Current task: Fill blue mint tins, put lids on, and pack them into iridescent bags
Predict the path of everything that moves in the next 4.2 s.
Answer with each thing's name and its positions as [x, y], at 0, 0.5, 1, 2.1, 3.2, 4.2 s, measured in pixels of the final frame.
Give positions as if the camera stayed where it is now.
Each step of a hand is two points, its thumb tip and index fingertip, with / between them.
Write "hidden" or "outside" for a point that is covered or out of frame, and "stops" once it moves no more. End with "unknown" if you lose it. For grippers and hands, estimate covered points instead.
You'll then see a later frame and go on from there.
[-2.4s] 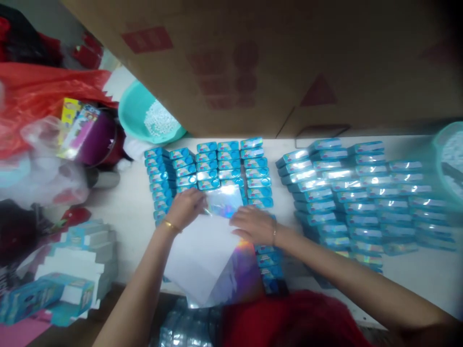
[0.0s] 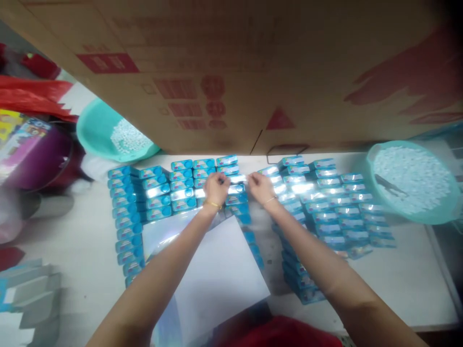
white backing sheet: [216, 275] [216, 275] [216, 275] [221, 293] [223, 287] [223, 287]
iridescent film sheet: [168, 246] [168, 246] [168, 246] [169, 276] [175, 249] [175, 249]
shiny sealing strip: hidden hidden hidden [192, 231] [236, 191] [235, 191]
left hand: [228, 180]/[227, 183] [230, 180]/[230, 181] [227, 179]/[222, 173] [189, 244]/[192, 240] [226, 191]/[224, 194] [227, 191]/[221, 182]
right hand: [247, 177]/[247, 185] [247, 177]/[247, 180] [246, 185]/[240, 182] [200, 231]/[199, 236] [246, 189]/[246, 196] [245, 194]/[242, 202]

